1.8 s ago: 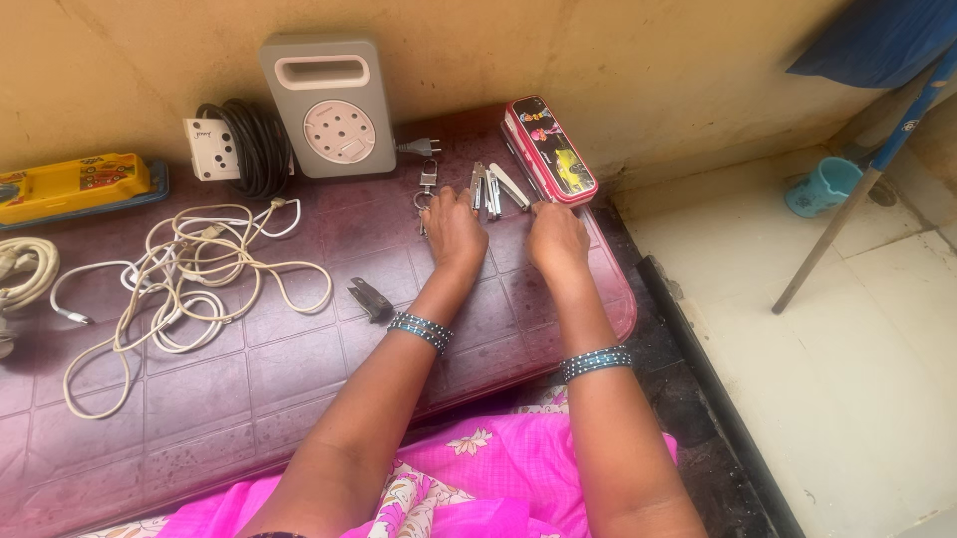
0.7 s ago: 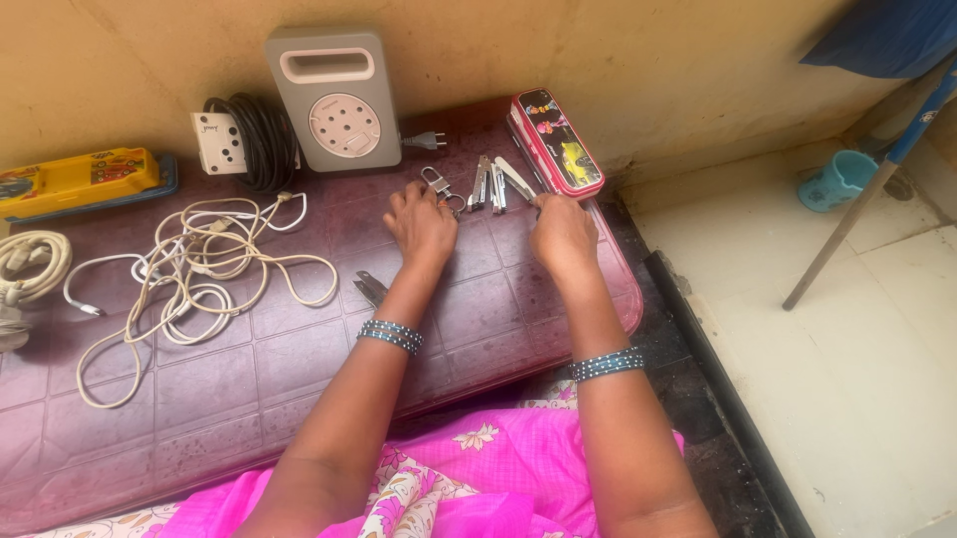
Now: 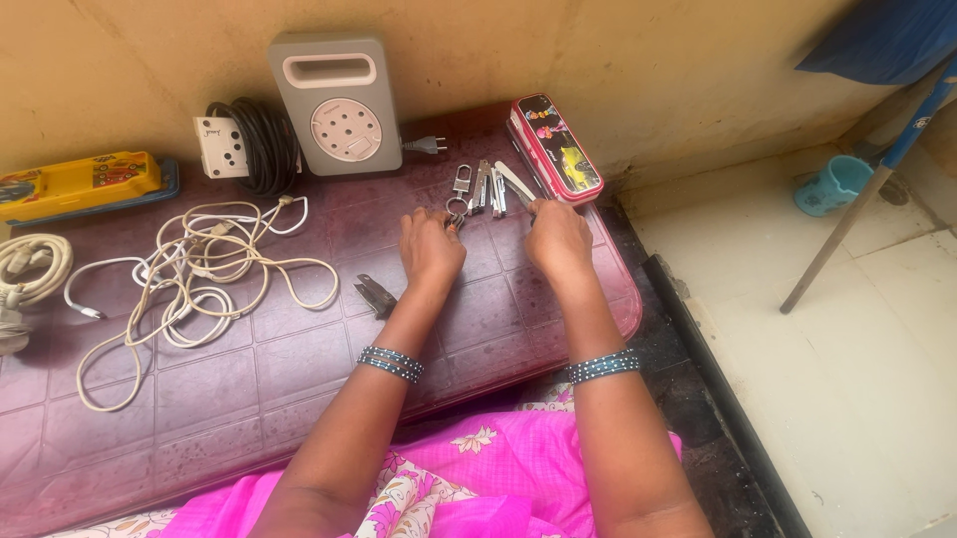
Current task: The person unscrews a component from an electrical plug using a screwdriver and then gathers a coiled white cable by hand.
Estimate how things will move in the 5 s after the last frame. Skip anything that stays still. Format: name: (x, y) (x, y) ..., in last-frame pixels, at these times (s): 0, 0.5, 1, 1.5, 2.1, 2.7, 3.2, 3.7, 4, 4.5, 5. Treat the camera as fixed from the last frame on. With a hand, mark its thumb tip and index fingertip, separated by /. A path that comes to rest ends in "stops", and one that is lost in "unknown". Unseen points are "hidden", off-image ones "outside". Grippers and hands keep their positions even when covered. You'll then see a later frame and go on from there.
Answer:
black-handled screwdriver: hidden hidden (520, 192) (398, 273) (378, 281) (350, 305) (259, 328) (222, 353) (239, 335) (247, 323) (274, 307)
dark two-pin electrical plug: (374, 296) (374, 296) (374, 296) (374, 296) (367, 298) (286, 315) (115, 301) (164, 317) (171, 317) (177, 317) (183, 313)
left hand: (452, 229)/(448, 216) (438, 228)/(437, 211) (379, 222)/(384, 201) (275, 303)/(282, 293) (305, 318)/(309, 297) (330, 305)/(323, 280) (120, 269)/(160, 265) (164, 274)/(219, 279) (168, 276)/(221, 279) (163, 280)/(225, 277) (193, 276)/(224, 274)
right hand: (543, 229)/(531, 206) (541, 229)/(531, 204) (526, 212)/(527, 183) (392, 292)/(399, 249) (384, 302)/(394, 277) (330, 283)/(327, 296) (259, 347)/(248, 308) (237, 372)/(210, 343) (252, 352)/(233, 317) (252, 340)/(235, 304) (269, 328)/(267, 293)

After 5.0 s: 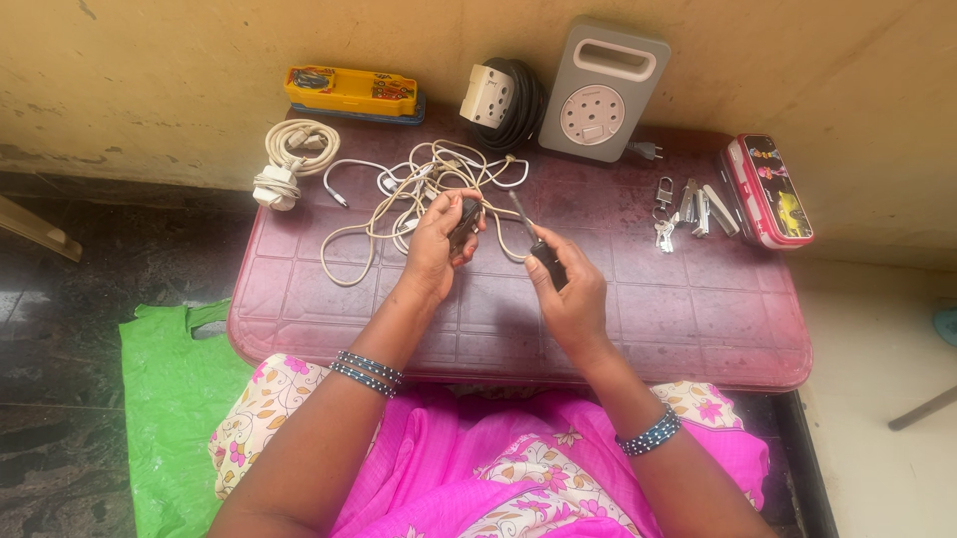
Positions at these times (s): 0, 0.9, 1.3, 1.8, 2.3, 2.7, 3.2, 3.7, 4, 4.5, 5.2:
black-handled screwdriver: (538, 244) (544, 240) (549, 239) (563, 239) (535, 249) (516, 259) (511, 262) (517, 266) (526, 256) stops
dark two-pin electrical plug: (464, 223) (513, 255) (512, 253) (514, 239) (458, 213) (458, 216) (460, 221) (468, 225) (472, 227) (479, 231) (490, 247)
left hand: (454, 193)/(476, 201) (517, 271)/(524, 202) (512, 272)/(518, 192) (525, 252)/(528, 238) (445, 187)/(472, 210) (441, 185)/(475, 210) (445, 186)/(478, 218) (456, 196)/(475, 225) (459, 198)/(474, 230) (465, 201)/(483, 236) (475, 221)/(492, 252)
right hand: (527, 260)/(535, 229) (517, 263)/(533, 238) (523, 256)/(538, 234) (529, 252)/(545, 238) (539, 280)/(542, 234) (518, 277)/(521, 249) (517, 280)/(514, 254) (522, 282)/(517, 257) (529, 273)/(529, 246) stops

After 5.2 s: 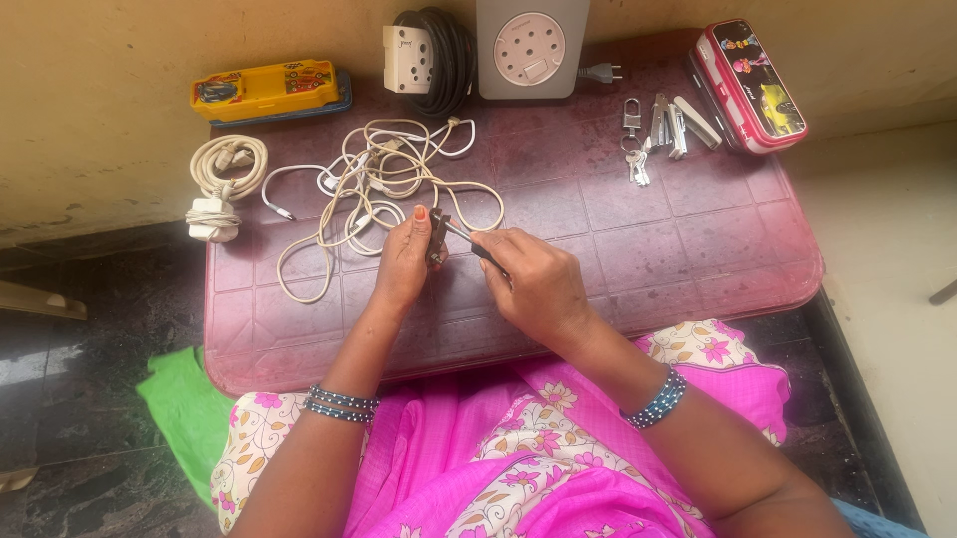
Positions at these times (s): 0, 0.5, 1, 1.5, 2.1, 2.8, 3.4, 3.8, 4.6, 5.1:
black-handled screwdriver: (477, 247) (487, 237) (487, 223) (501, 191) (519, 183) (519, 193) (524, 190) (526, 191) (539, 181) (537, 183)
dark two-pin electrical plug: (437, 236) (445, 233) (466, 235) (451, 178) (483, 165) (483, 163) (488, 162) (491, 165) (490, 163) (497, 170)
left hand: (417, 209)/(450, 234) (433, 221)/(454, 227) (468, 251)/(468, 218) (465, 184)/(462, 160) (479, 155)/(492, 159) (466, 146)/(498, 151) (474, 145)/(504, 154) (481, 148)/(506, 157) (476, 146)/(503, 158) (486, 153)/(510, 163)
right hand: (485, 263)/(477, 234) (488, 253)/(488, 224) (504, 231)/(497, 216) (497, 205)/(501, 178) (520, 209)/(522, 172) (524, 217)/(520, 180) (531, 213)/(525, 179) (536, 214)/(528, 182) (542, 200)/(540, 166) (543, 205)/(539, 171)

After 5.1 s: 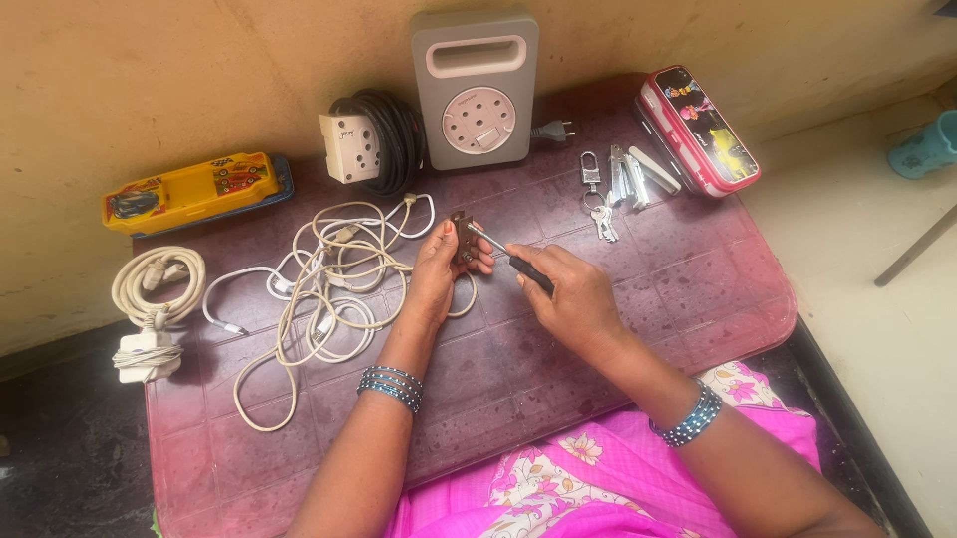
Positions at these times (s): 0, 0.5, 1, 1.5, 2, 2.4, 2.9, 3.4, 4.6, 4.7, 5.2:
black-handled screwdriver: (511, 259) (510, 254) (539, 233) (522, 248) (528, 235) (505, 264) (547, 233) (524, 250) (517, 270) stops
dark two-pin electrical plug: (464, 239) (488, 252) (530, 202) (502, 256) (497, 240) (441, 212) (474, 237) (456, 230) (479, 246) (477, 242) (481, 233)
left hand: (449, 223)/(476, 229) (482, 237)/(502, 236) (451, 220)/(489, 214) (482, 231)/(525, 228) (504, 250)/(502, 213) (450, 221)/(442, 200) (492, 249)/(473, 220) (484, 240)/(468, 208) (499, 263)/(492, 231) (496, 260)/(489, 229) (486, 244)/(490, 233)
right hand: (522, 280)/(512, 245) (529, 276)/(515, 246) (543, 259)/(546, 212) (529, 263)/(537, 217) (538, 255)/(540, 224) (514, 289)/(507, 259) (537, 256)/(542, 221) (525, 272)/(522, 236) (528, 289)/(514, 254) stops

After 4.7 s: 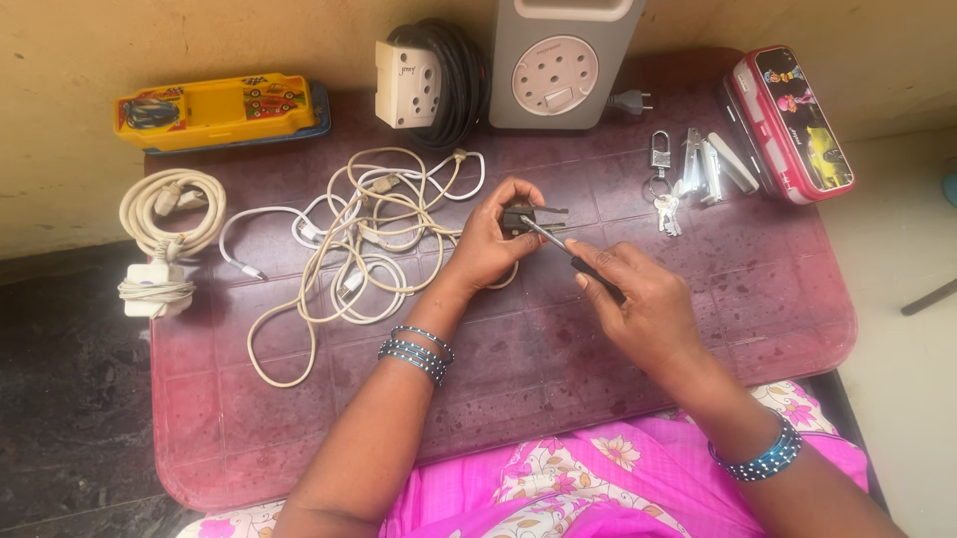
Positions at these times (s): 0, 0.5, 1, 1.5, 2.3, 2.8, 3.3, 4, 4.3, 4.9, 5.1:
black-handled screwdriver: (573, 259) (574, 259) (587, 259) (568, 271) (548, 276) (525, 272) (482, 328) (482, 356) (485, 361) (489, 333) (487, 351)
dark two-pin electrical plug: (522, 220) (529, 210) (520, 214) (515, 223) (490, 209) (419, 233) (392, 239) (397, 269) (405, 279) (413, 284) (382, 275)
left hand: (540, 242)/(538, 208) (534, 224)/(538, 211) (517, 220)/(533, 209) (515, 230)/(528, 221) (496, 203)/(507, 192) (378, 210)/(420, 212) (361, 235)/(380, 221) (392, 251)/(397, 238) (392, 256)/(399, 248) (406, 265)/(421, 247) (359, 247)/(379, 230)
right hand: (582, 279)/(573, 241) (580, 280)/(572, 239) (589, 281)/(588, 242) (575, 292)/(569, 255) (556, 295)/(552, 259) (530, 294)/(530, 251) (490, 345)/(475, 311) (497, 375)/(482, 342) (499, 380)/(486, 347) (503, 352)/(481, 319) (495, 373)/(485, 335)

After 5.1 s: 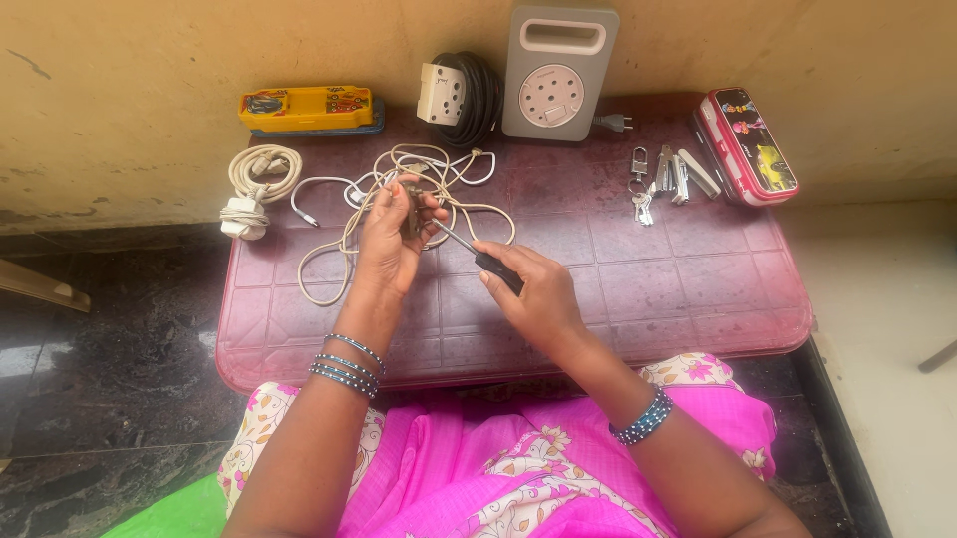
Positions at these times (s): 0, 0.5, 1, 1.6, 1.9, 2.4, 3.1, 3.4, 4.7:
black-handled screwdriver: (478, 256) (471, 264) (472, 269) (479, 276) (497, 239) (517, 231) (497, 233) (491, 235) (486, 247)
dark two-pin electrical plug: (411, 211) (419, 212) (437, 220) (458, 229) (450, 219) (490, 226) (485, 228) (435, 208) (431, 212)
left hand: (398, 184)/(414, 179) (410, 185)/(428, 181) (429, 193)/(451, 195) (458, 210)/(473, 213) (386, 178)/(460, 181) (406, 184)/(464, 184) (478, 227)/(495, 222) (436, 201)/(453, 201) (417, 193)/(446, 215)
right hand: (483, 275)/(478, 242) (475, 282)/(470, 250) (478, 284)/(467, 254) (485, 290)/(472, 262) (511, 259)/(499, 230) (530, 228)/(518, 224) (517, 242)/(504, 234) (499, 253)/(498, 233) (495, 265)/(492, 235)

